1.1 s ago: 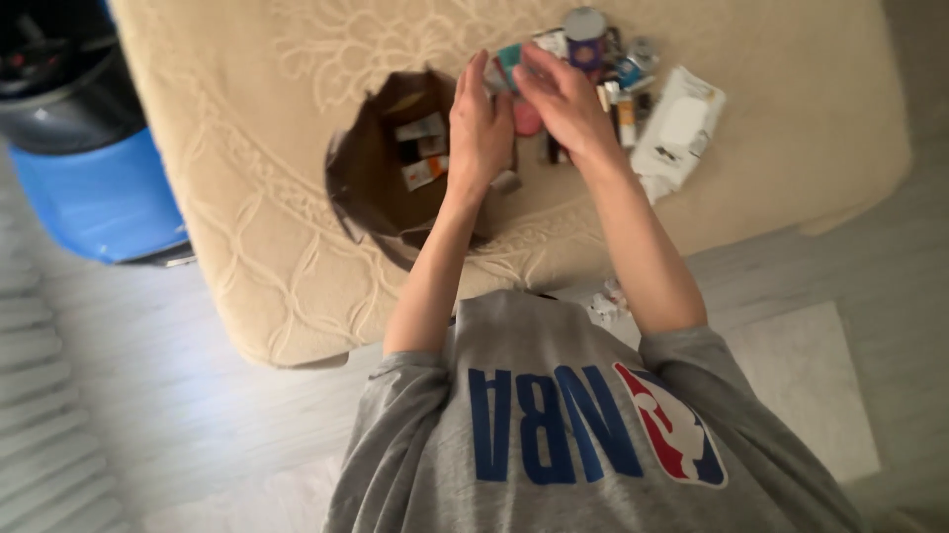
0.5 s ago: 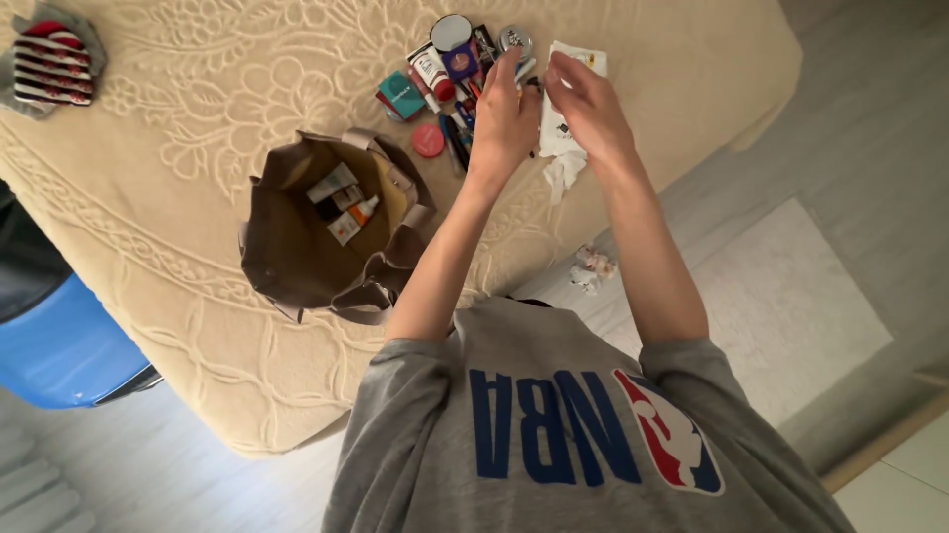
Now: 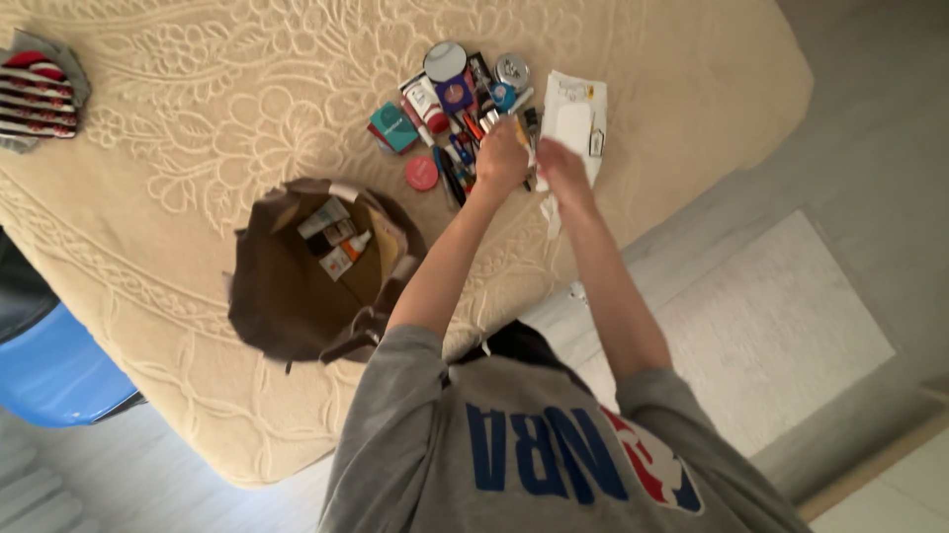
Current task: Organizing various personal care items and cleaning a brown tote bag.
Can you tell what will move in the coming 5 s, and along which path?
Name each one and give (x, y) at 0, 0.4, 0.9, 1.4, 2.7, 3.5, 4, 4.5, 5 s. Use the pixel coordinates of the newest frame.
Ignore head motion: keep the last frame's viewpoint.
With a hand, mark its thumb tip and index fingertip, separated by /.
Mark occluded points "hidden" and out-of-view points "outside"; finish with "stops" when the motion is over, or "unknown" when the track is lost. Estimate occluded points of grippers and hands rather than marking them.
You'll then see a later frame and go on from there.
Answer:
white and orange cream tube: (522, 139) (533, 141) (534, 134) (535, 127) (262, 215) (330, 242) (355, 249) (341, 264) (340, 297)
left hand: (512, 143)/(512, 130) (530, 125)/(521, 103) (536, 126)/(517, 93) (525, 111)/(526, 86) (185, 283)/(178, 263) (302, 250)/(290, 256) (342, 254)/(344, 254) (343, 279)/(343, 276) (333, 322)/(336, 321)
right hand: (541, 151)/(534, 145) (536, 156)/(530, 162) (537, 155)/(531, 148) (546, 157)/(543, 160) (282, 246)/(276, 225) (315, 251)/(329, 241) (348, 246)/(358, 239) (347, 273)/(359, 258) (365, 299)/(376, 284)

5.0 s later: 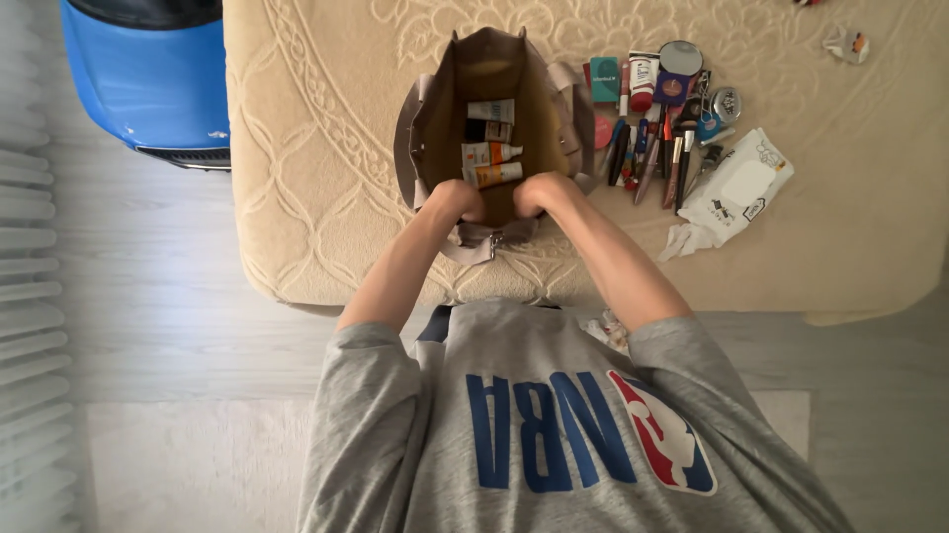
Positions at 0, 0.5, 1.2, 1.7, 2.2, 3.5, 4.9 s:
purple square makeup compact: (673, 87) (673, 87) (673, 87) (673, 87) (673, 87) (696, 130) (593, 132)
left hand: (469, 213)/(466, 214) (508, 163)/(485, 154) (722, 166)/(740, 117) (727, 163)/(742, 123) (722, 131)/(735, 93) (712, 121)/(691, 114) (580, 148)/(576, 120)
right hand: (516, 211)/(528, 206) (519, 160)/(504, 127) (747, 167)/(787, 142) (757, 179)/(786, 153) (770, 172)/(796, 149) (735, 132)/(743, 119) (625, 170)/(634, 156)

